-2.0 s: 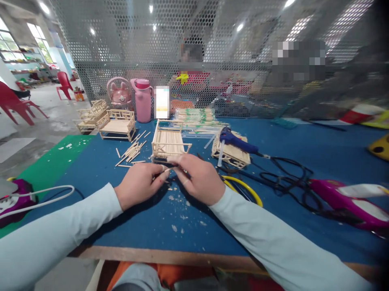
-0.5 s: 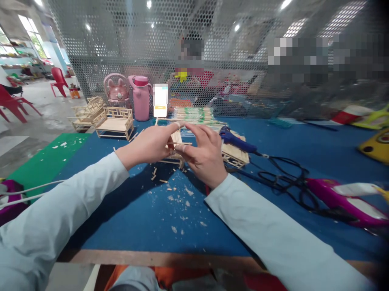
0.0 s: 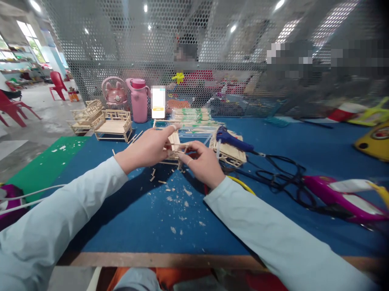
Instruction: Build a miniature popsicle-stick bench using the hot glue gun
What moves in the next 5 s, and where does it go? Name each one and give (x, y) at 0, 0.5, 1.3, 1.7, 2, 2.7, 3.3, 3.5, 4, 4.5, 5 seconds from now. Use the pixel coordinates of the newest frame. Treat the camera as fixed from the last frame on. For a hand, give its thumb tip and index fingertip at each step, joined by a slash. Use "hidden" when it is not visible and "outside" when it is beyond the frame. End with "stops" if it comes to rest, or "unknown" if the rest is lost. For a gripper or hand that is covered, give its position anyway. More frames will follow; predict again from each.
short wooden stick: (175, 152) (175, 151) (172, 150) (173, 150) (173, 150) (177, 152) (174, 151) (173, 148) (178, 167) (184, 192) (185, 194)
left hand: (168, 149)/(180, 126) (170, 149)/(180, 126) (161, 148)/(178, 125) (167, 150)/(179, 127) (169, 150)/(179, 125) (168, 150)/(178, 128) (168, 150)/(178, 129) (168, 149)/(179, 129) (165, 152)/(177, 143) (186, 198)/(190, 197) (182, 197)/(182, 198)
right hand: (180, 153)/(179, 148) (176, 153)/(174, 151) (174, 150)/(173, 149) (175, 150)/(174, 150) (175, 150)/(174, 150) (183, 158)/(181, 151) (186, 152)/(189, 155) (179, 155)/(174, 148) (179, 164)/(174, 163) (184, 190)/(193, 210) (258, 198)/(259, 206)

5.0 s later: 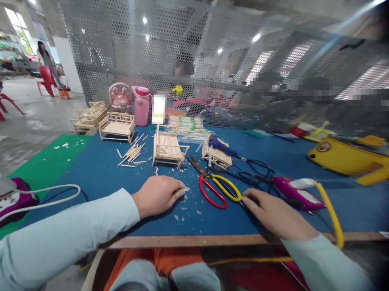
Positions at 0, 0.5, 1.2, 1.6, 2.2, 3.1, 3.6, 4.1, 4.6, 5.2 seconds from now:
short wooden stick: (186, 189) (190, 202) (213, 190) (202, 176) (198, 172) (199, 174) (197, 177) (199, 177) (194, 181) (193, 180)
dark blue-handled cutting pliers: (238, 196) (240, 193) (233, 164) (245, 160) (218, 187) (216, 187) (216, 190) (212, 193) (232, 189) hidden
left hand: (184, 191)/(182, 194) (190, 204)/(188, 205) (216, 188)/(209, 199) (206, 178)/(203, 188) (198, 173)/(198, 179) (201, 175)/(203, 181) (200, 180)/(196, 187) (199, 177)/(196, 192) (195, 180)/(191, 193) (192, 180)/(190, 192)
right hand: (242, 193)/(242, 200) (246, 200)/(236, 194) (219, 182)/(212, 168) (221, 188)/(212, 161) (222, 209)/(201, 173) (219, 210)/(201, 174) (219, 207)/(199, 176) (222, 214)/(202, 207) (229, 193)/(232, 180) (205, 189)/(205, 180)

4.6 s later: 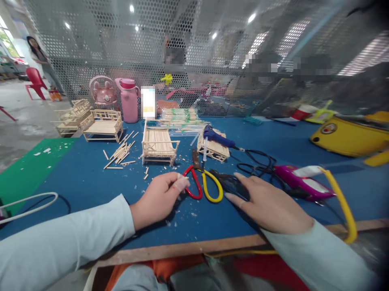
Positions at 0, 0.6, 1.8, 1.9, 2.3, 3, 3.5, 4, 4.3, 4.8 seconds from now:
short wooden stick: (186, 179) (183, 178) (185, 170) (185, 171) (187, 174) (172, 167) (186, 182) (198, 196) (196, 181) (176, 165)
dark blue-handled cutting pliers: (230, 184) hidden (225, 173) stops
red and yellow scissors: (199, 171) (196, 175) (198, 195) (197, 196) (199, 200) (203, 187) (187, 163) stops
left hand: (186, 178)/(183, 193) (182, 178)/(182, 193) (184, 174)/(183, 190) (184, 175)/(182, 191) (186, 176)/(185, 193) (173, 170)/(166, 186) (200, 196)/(196, 199) (198, 197)/(193, 199) (195, 183)/(193, 187) (174, 167)/(171, 177)
right hand: (227, 188)/(230, 173) (200, 186)/(201, 176) (197, 210)/(185, 183) (197, 210)/(184, 183) (207, 213)/(183, 185) (208, 194)/(205, 189) (210, 187)/(205, 189) (218, 183)/(214, 177) (225, 175)/(219, 169) (181, 162)/(174, 161)

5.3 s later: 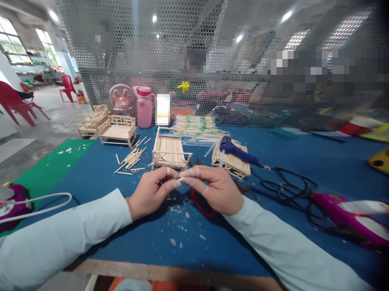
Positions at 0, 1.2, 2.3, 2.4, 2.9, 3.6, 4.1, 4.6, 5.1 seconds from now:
short wooden stick: (181, 179) (181, 184) (180, 178) (180, 178) (182, 177) (177, 177) (182, 182) (176, 174) (179, 162)
red and yellow scissors: (201, 198) (205, 178) (203, 205) (197, 207) (192, 210) (231, 214) (240, 193) stops
left hand: (179, 181)/(178, 183) (182, 185)/(189, 188) (178, 176)/(180, 193) (178, 174)/(178, 193) (180, 175)/(175, 196) (176, 176)/(171, 191) (178, 179)/(171, 196) (175, 174)/(168, 191) (166, 152)/(185, 127)
right hand: (184, 177)/(178, 179) (207, 192)/(211, 183) (198, 220)/(186, 199) (195, 225)/(182, 197) (191, 226)/(176, 194) (231, 225)/(230, 205) (201, 195)/(195, 187) (180, 172)/(180, 176) (184, 159)/(182, 161)

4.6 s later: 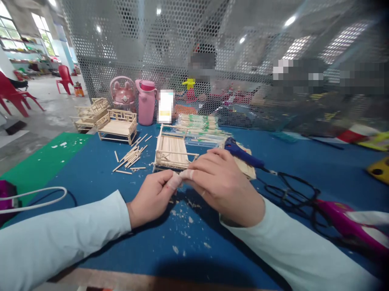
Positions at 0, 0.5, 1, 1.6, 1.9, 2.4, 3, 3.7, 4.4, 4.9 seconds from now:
short wooden stick: (181, 176) (184, 163) (180, 158) (184, 161) (184, 162) (184, 161) (183, 161) (182, 160) (184, 159) (189, 149)
left hand: (180, 177)/(171, 194) (171, 152)/(193, 126) (178, 159)/(195, 140) (178, 159)/(193, 140) (177, 159)/(191, 142) (177, 158)/(191, 144) (178, 158)/(191, 142) (176, 160)/(189, 142) (181, 159)/(182, 159) (187, 150)/(186, 153)
right hand: (186, 175)/(185, 179) (189, 161)/(186, 162) (188, 160)/(182, 160) (187, 163)/(192, 146) (186, 162)/(192, 149) (186, 162)/(193, 150) (186, 162)/(193, 149) (253, 152)/(249, 142) (189, 159)/(189, 164) (225, 146)/(228, 135)

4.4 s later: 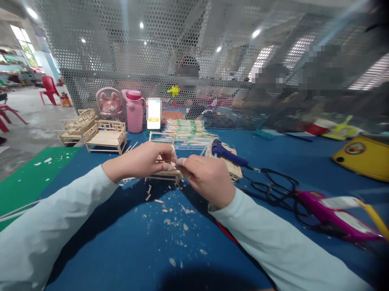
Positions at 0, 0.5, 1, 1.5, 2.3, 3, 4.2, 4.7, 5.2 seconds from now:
short wooden stick: (173, 165) (176, 156) (149, 164) (152, 167) (155, 172) stops
blue hot glue gun: (227, 154) (224, 152) (222, 150) (250, 139) (213, 173) (209, 173) (220, 170) (216, 173) (220, 179)
left hand: (170, 165)/(172, 165) (174, 157)/(174, 160) (147, 166)/(149, 173) (150, 171)/(151, 178) (152, 174)/(154, 179) stops
right hand: (178, 165)/(179, 169) (210, 150)/(211, 139) (223, 161)/(219, 150) (239, 139)/(235, 148) (210, 179)/(206, 175) (208, 178)/(205, 174) (213, 176)/(211, 173) (211, 178)/(207, 171) (214, 183)/(213, 172)

